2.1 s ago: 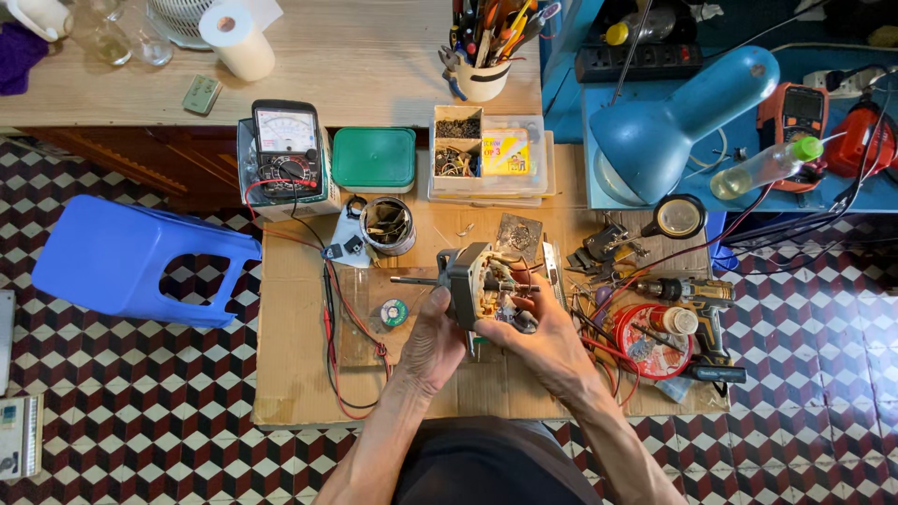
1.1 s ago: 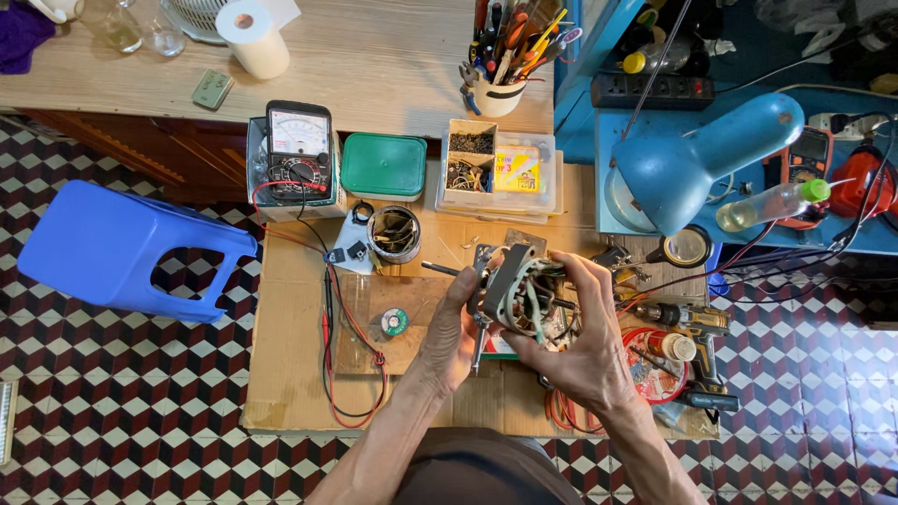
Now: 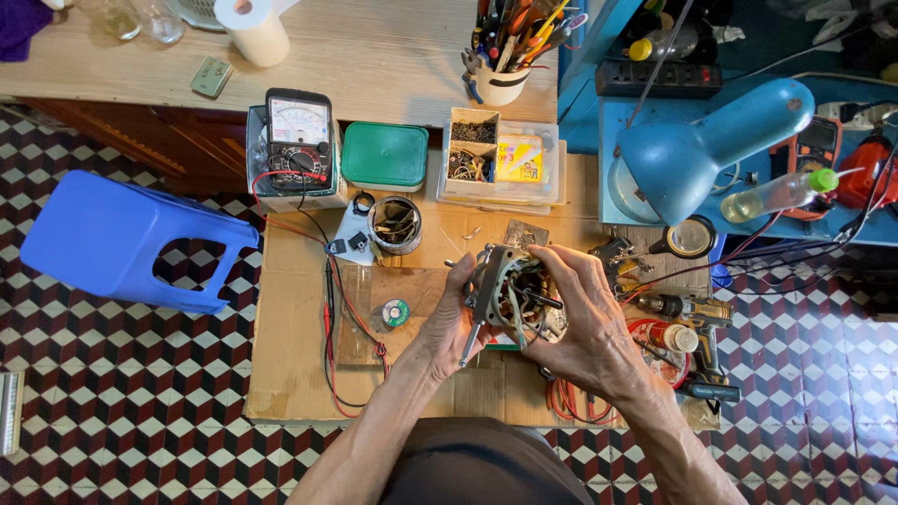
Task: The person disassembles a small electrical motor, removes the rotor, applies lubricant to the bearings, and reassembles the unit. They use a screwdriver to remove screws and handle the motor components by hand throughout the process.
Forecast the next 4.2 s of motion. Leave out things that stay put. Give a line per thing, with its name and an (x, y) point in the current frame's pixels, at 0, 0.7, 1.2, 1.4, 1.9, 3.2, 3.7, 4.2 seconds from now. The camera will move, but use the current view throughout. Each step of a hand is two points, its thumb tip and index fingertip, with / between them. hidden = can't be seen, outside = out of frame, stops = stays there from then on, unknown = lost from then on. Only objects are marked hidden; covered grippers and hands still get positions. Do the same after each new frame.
grey motor body with stator and shaft: (501, 289) (500, 284) (517, 288) (515, 285) (459, 271) (476, 269) (484, 280) (485, 267)
motor rear housing with gearbox and wires: (549, 321) hidden hidden hidden (544, 312) (577, 295) (590, 273) (574, 270)
left hand: (462, 259)/(507, 271) (452, 255)/(514, 262) (487, 272)/(521, 285) (490, 266)/(531, 275) (459, 268)/(475, 270) (497, 273)/(466, 253) (508, 285)/(472, 259) (506, 274)/(481, 243)
right hand: (513, 339)/(537, 245) (515, 330)/(527, 240) (525, 332)/(556, 247) (519, 332)/(551, 238) (528, 341)/(565, 284) (596, 302)/(581, 286) (593, 292)/(607, 271) (576, 281)/(583, 257)

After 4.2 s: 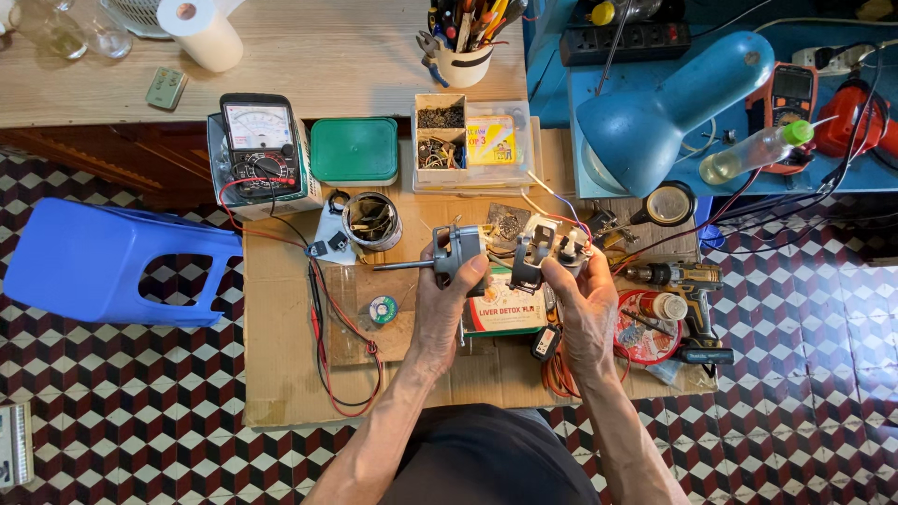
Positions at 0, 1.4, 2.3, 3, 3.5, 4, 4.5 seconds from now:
grey motor body with stator and shaft: (460, 260) (449, 261) (469, 275) (440, 268) (448, 275) (449, 276) (446, 284)
motor rear housing with gearbox and wires: (547, 255) (543, 263) (545, 276) (519, 299) hidden hidden hidden
left hand: (480, 265)/(455, 235) (461, 280)/(448, 237) (461, 321)/(476, 252) (452, 297)/(437, 245) (466, 300)/(447, 247) (471, 304)/(446, 249) (478, 308)/(457, 262)
right hand: (551, 266)/(559, 240) (557, 280)/(556, 243) (576, 265)/(543, 257) (540, 301)/(550, 273) (510, 309)/(514, 294) (506, 305)/(507, 294) (472, 273)/(464, 275)

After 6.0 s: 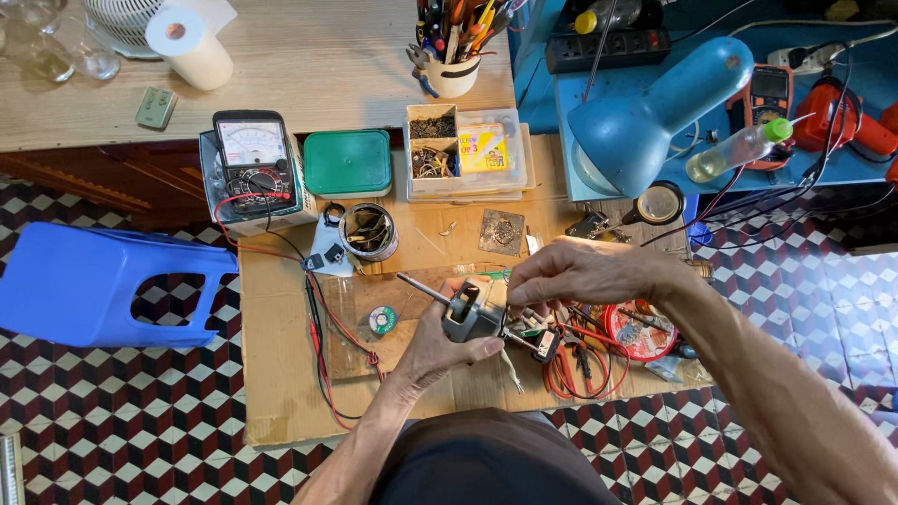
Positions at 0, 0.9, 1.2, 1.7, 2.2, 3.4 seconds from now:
grey motor body with stator and shaft: (474, 310) (455, 296) (449, 296) (441, 295) (494, 313) (494, 307)
motor rear housing with gearbox and wires: hidden (523, 300) (515, 303) (557, 276) (610, 268) (577, 290)
left hand: (500, 345)/(484, 286) (418, 281)/(480, 281) (411, 285)/(473, 283) (438, 292)/(454, 293) (513, 325)/(502, 297) (511, 320)/(496, 288)
right hand: (515, 301)/(521, 322) (517, 317)/(555, 265) (506, 326)/(535, 278) (559, 287)/(544, 285) (622, 287)/(604, 261) (585, 313)/(578, 285)

